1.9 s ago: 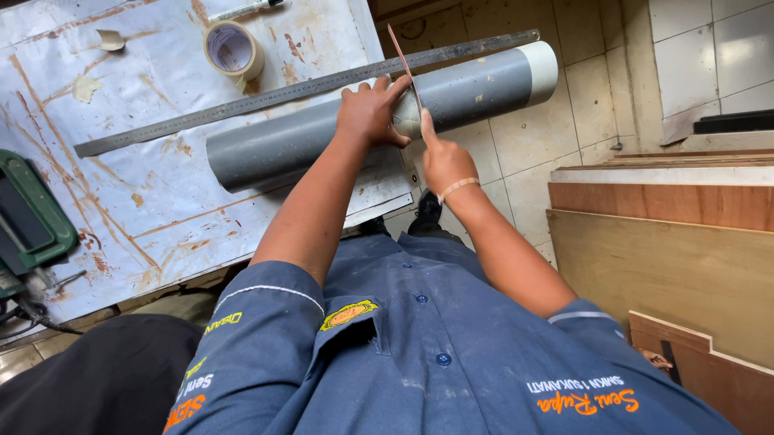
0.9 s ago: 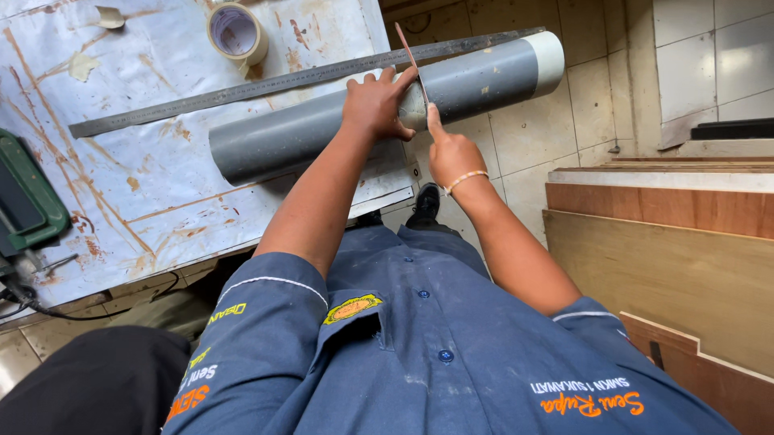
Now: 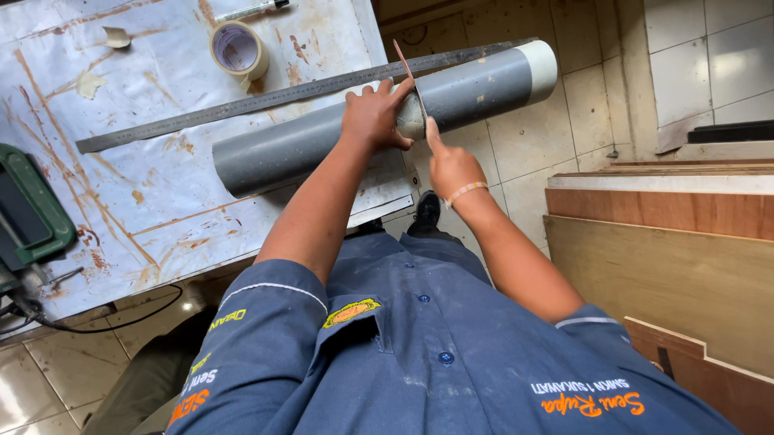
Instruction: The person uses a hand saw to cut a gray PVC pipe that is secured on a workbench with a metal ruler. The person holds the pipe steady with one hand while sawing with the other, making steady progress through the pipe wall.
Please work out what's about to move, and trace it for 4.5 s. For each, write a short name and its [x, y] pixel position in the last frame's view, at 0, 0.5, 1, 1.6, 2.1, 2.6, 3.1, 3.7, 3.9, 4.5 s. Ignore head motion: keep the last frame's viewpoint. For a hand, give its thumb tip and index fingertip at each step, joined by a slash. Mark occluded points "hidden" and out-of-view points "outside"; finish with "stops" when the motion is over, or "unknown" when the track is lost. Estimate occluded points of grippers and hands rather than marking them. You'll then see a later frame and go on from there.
thin orange hacksaw blade: [417, 93] [408, 73] [405, 66] [410, 77] [413, 89] [419, 98] [418, 94] [408, 68] [416, 86] [416, 90]
right hand: [438, 160]/[429, 121] [424, 134]/[417, 101] [423, 128]/[417, 90] [430, 144]/[424, 104] [435, 160]/[426, 120] [439, 171]/[430, 131] [440, 168]/[431, 128] [428, 136]/[422, 97] [435, 157]/[428, 117] [437, 163]/[428, 123]

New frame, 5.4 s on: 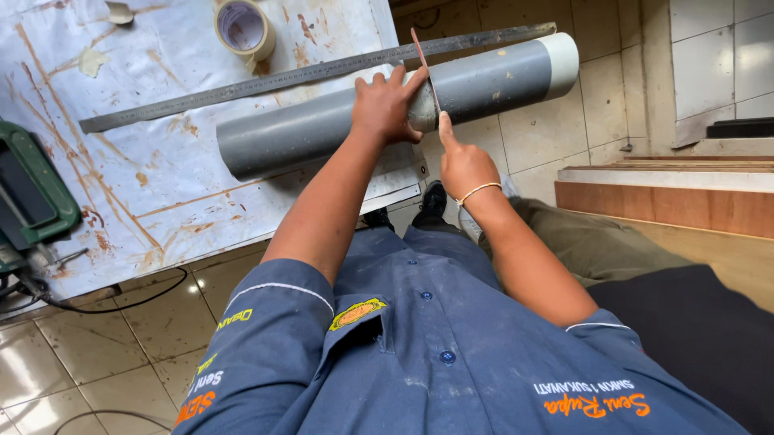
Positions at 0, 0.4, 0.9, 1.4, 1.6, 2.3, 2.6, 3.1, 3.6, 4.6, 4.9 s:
thin orange hacksaw blade: [431, 81] [430, 77] [431, 82] [429, 83] [420, 51] [425, 62] [425, 65] [428, 79] [428, 84] [425, 54] [430, 82]
right hand: [449, 157]/[443, 116] [451, 151]/[442, 109] [453, 158]/[443, 116] [453, 158]/[442, 117] [439, 124]/[432, 82] [442, 137]/[436, 95] [442, 140]/[437, 98] [447, 152]/[440, 111] [448, 159]/[439, 116] [437, 128]/[434, 88] [447, 157]/[438, 115]

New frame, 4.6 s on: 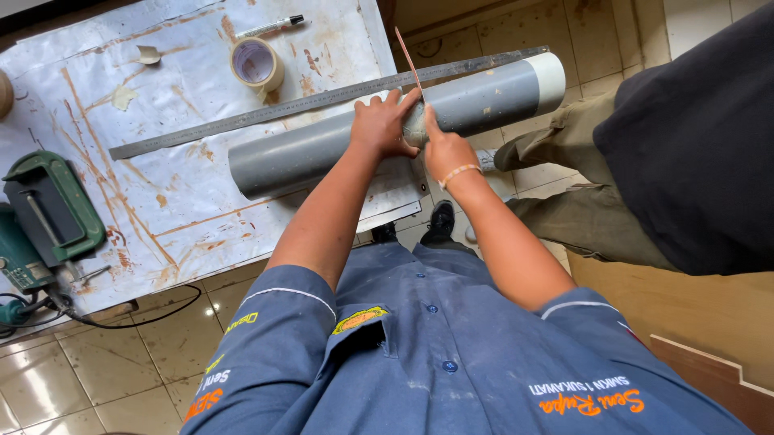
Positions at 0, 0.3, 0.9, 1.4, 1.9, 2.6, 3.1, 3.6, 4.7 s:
thin orange hacksaw blade: [417, 79] [423, 103] [421, 98] [423, 106] [423, 106] [414, 76] [412, 74] [414, 74] [417, 83]
right hand: [432, 145]/[428, 109] [441, 171]/[432, 133] [439, 164]/[428, 126] [444, 173]/[435, 134] [443, 172]/[434, 133] [430, 134]/[423, 98] [427, 133]/[422, 99] [427, 133]/[423, 99] [434, 145]/[427, 109]

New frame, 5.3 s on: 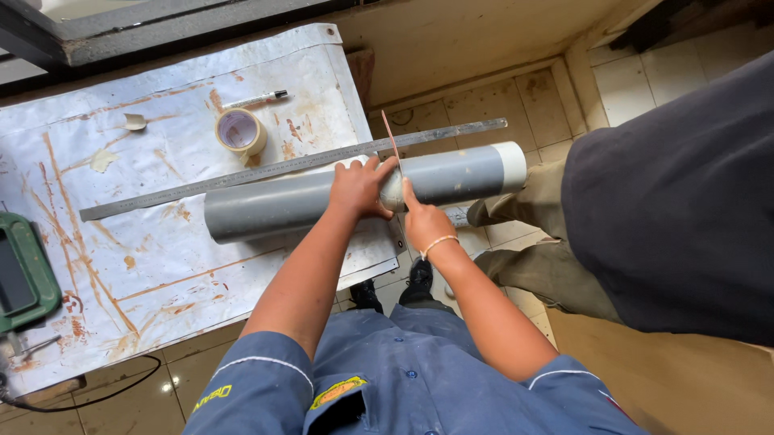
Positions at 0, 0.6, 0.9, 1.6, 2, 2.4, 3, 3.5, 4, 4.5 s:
thin orange hacksaw blade: [398, 157] [396, 161] [399, 167] [400, 168] [403, 170] [397, 159] [393, 145] [392, 142] [401, 160] [399, 166]
left hand: [389, 215]/[392, 161] [390, 211]/[390, 157] [394, 206]/[387, 153] [397, 208]/[387, 157] [399, 208]/[387, 156] [399, 210]/[389, 156] [400, 206]/[387, 156] [400, 204]/[386, 156] [398, 199]/[387, 152] [390, 215]/[386, 162]
right hand: [412, 214]/[405, 182] [413, 221]/[406, 185] [418, 230]/[407, 191] [421, 233]/[410, 195] [422, 235]/[412, 197] [416, 217]/[407, 181] [409, 201]/[404, 169] [411, 198]/[405, 165] [421, 217]/[411, 183] [421, 223]/[411, 189]

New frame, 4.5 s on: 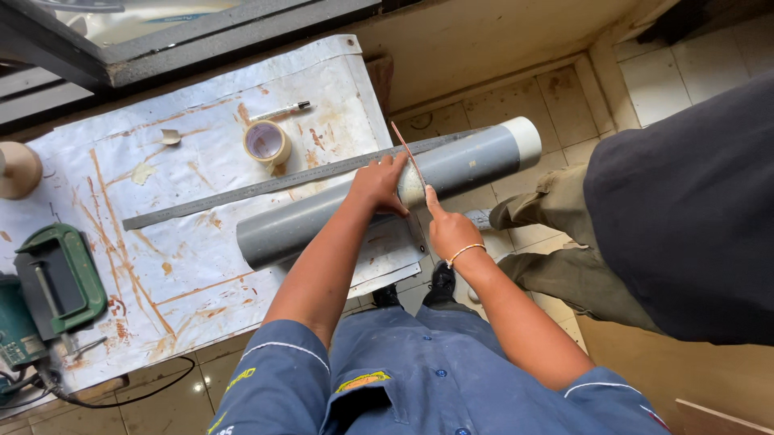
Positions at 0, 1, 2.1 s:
thin orange hacksaw blade: [416, 168] [414, 165] [405, 147]
right hand: [439, 224]/[428, 191] [432, 219]/[424, 187] [423, 200]/[417, 171]

